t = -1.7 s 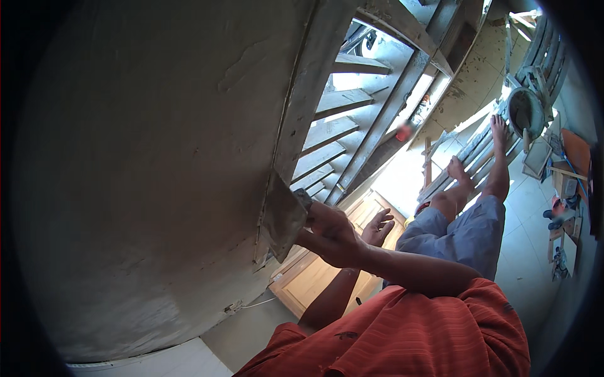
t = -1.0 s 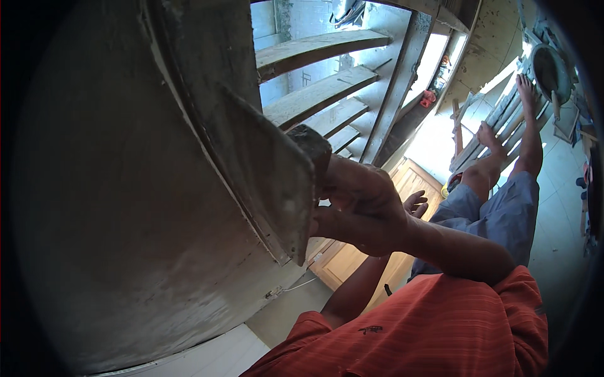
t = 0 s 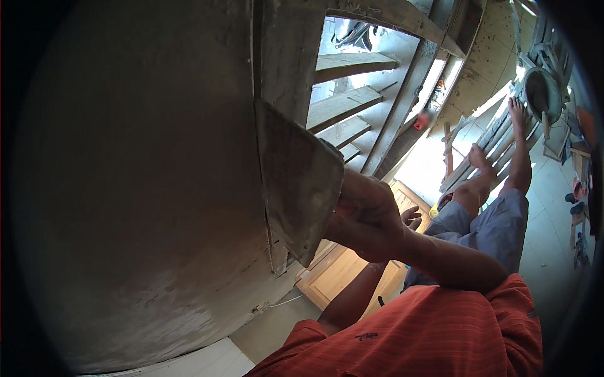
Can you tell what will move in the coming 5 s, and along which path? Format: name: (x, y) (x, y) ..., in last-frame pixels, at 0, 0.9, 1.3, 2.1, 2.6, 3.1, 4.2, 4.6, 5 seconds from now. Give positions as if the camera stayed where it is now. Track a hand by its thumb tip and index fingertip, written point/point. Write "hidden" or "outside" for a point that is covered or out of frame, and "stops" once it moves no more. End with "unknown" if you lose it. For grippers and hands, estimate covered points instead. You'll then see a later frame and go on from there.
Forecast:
rectangular metal plastering trowel: (299, 179) (442, 126) hidden hidden hidden hidden hidden hidden hidden
left hand: (421, 219)/(417, 208) (437, 181)/(430, 163) outside unknown
right hand: (316, 231)/(298, 174) (452, 146)/(443, 118) unknown

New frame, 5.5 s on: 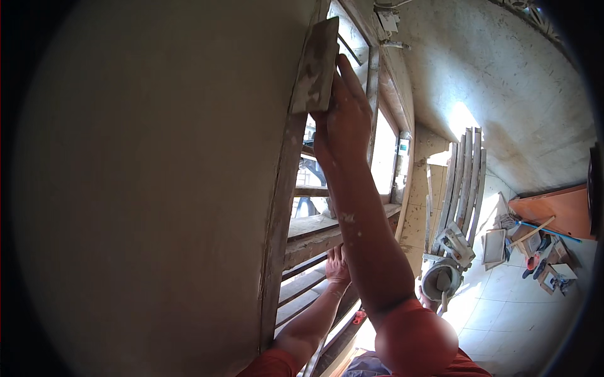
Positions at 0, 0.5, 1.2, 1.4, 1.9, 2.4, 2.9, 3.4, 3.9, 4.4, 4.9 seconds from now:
rectangular metal plastering trowel: (316, 67) (296, 133) (316, 58) (317, 36) (313, 68) (287, 174) (308, 60) (326, 7) outside outside (302, 72)
right hand: (333, 74)/(335, 59) (309, 151)/(315, 127) (334, 66)/(333, 53) (334, 40)/(334, 31) (329, 76)/(332, 66) (293, 188)/(307, 160) (318, 68)/(323, 59) (343, 7)/(341, 1) outside outside (316, 78)/(318, 72)

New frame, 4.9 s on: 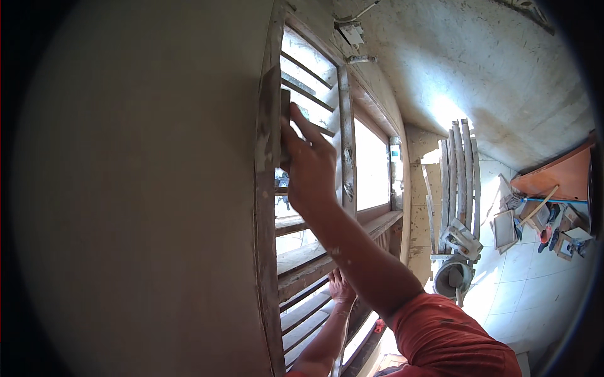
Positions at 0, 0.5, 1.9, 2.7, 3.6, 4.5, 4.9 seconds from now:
rectangular metal plastering trowel: (271, 119) (283, 42) (281, 27) (292, 1) (401, 231) (425, 278) (448, 307)
left hand: (355, 274)/(346, 265) (358, 270)/(350, 260) (352, 272)/(344, 262) (360, 269)/(352, 260) (358, 270)/(348, 260) (354, 265)/(346, 255) (350, 263)/(343, 253)
right hand: (283, 125)/(288, 113) (296, 38)/(294, 32) (293, 23)/(288, 25) outside (412, 242)/(407, 226) (430, 288)/(423, 280) (453, 308)/(449, 306)

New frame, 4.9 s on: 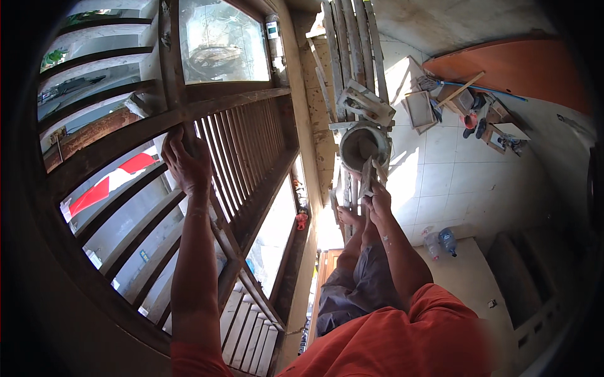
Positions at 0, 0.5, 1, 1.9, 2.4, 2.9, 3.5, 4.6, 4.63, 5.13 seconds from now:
rectangular metal plastering trowel: (366, 181) (365, 161) (352, 165) (342, 190) (335, 151) (311, 147) (357, 162) (325, 178) (327, 179) (285, 92)
left hand: (196, 140)/(180, 128) (192, 135)/(172, 123) (178, 132)/(157, 120) (195, 131)/(172, 119) (207, 129)/(188, 118) (200, 144)/(184, 134) (189, 136)/(170, 125) (185, 136)/(166, 126) (188, 136)/(169, 125) (204, 134)/(187, 124)
right hand: (373, 182)/(367, 181) (364, 164)/(376, 168) (346, 168)/(361, 168) (347, 199)/(339, 193) (346, 160)/(335, 141) (313, 151)/(316, 151) (352, 160)/(362, 170) (329, 181)/(325, 177) (333, 181)/(328, 177) (310, 97)/(292, 74)

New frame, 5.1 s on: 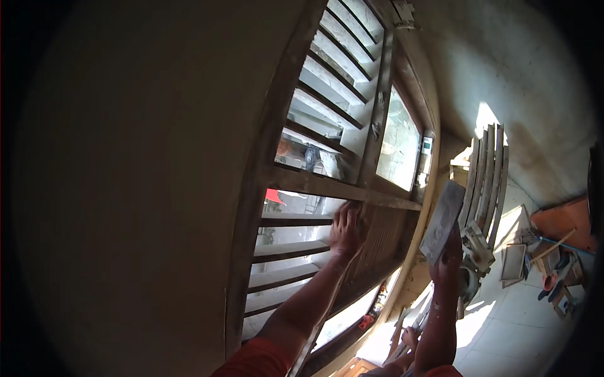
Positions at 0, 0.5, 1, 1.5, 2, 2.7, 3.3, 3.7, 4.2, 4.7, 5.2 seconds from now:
rectangular metal plastering trowel: (443, 222) (310, 113) (195, 157) (233, 142) (265, 127) (188, 259) (227, 257) (187, 346) (189, 361) (192, 375) outside
left hand: (369, 218)/(363, 204) (368, 227)/(363, 213) (365, 228)/(360, 213) (366, 230)/(361, 215) (369, 230)/(363, 214) (368, 225)/(362, 210) (375, 244)/(370, 226) outside outside outside outside
right hand: (456, 233)/(451, 211) (313, 123)/(328, 110) (234, 178)/(239, 144) (254, 177)/(260, 149) (275, 168)/(282, 145) (230, 256)/(218, 240) (247, 281)/(249, 259) (212, 346)/(205, 333) (209, 362)/(200, 352) (214, 374)/(207, 366) outside/(217, 375)

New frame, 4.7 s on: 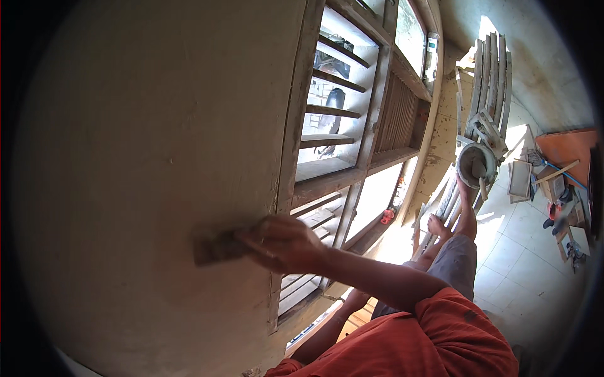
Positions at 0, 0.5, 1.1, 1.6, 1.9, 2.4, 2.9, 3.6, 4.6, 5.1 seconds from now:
rectangular metal plastering trowel: (225, 246) (235, 258) (242, 281) (326, 58) (318, 49) (309, 80) (287, 238) (271, 193) (263, 261) (313, 303)
left hand: (376, 288)/(375, 279) (376, 288)/(375, 278) (368, 286)/(367, 278) (373, 281)/(372, 275) (374, 278)/(373, 272) (373, 279)/(372, 272) (368, 282)/(367, 275) (373, 281)/(372, 273) (374, 289)/(374, 280) (356, 277)/(358, 267)
right hand: (254, 238)/(246, 220) (261, 252)/(257, 243) (266, 278)/(259, 265) (341, 70)/(339, 47) (334, 58)/(330, 37) (323, 91)/(321, 67) (298, 247)/(295, 217) (283, 217)/(287, 199) (277, 277)/(275, 270) (322, 307)/(308, 292)

